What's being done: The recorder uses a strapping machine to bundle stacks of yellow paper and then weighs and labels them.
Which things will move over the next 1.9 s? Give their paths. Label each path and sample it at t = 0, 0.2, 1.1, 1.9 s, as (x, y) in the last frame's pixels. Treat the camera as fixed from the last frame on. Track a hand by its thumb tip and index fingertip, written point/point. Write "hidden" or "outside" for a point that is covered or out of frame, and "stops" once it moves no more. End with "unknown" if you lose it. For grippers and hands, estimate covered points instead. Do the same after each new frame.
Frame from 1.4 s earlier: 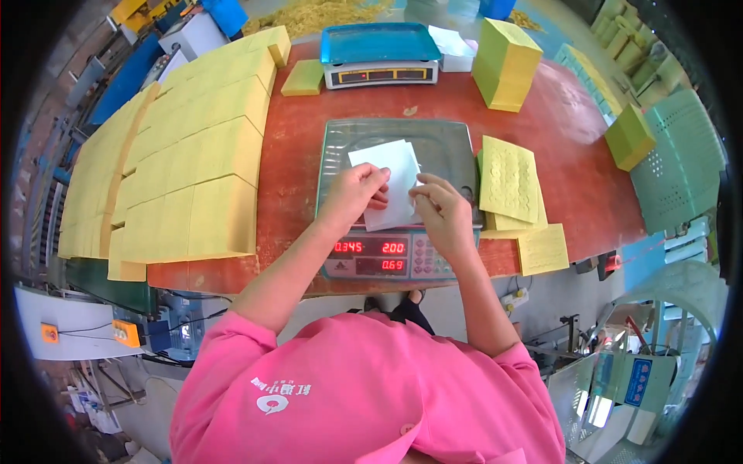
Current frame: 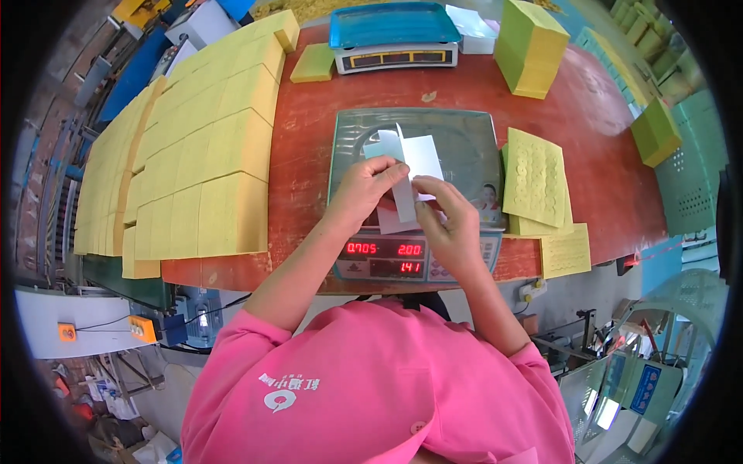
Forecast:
small stack of white paper sheets: (397, 176) (397, 177) (368, 170) (514, 11)
single white paper sheet: (418, 172) (418, 171) (418, 168) (592, 152)
left hand: (406, 167)/(407, 176) (405, 168)/(406, 176) (355, 180)/(345, 136) outside
right hand: (423, 206)/(421, 185) (425, 205)/(422, 184) (441, 174)/(451, 177) (607, 166)/(605, 165)

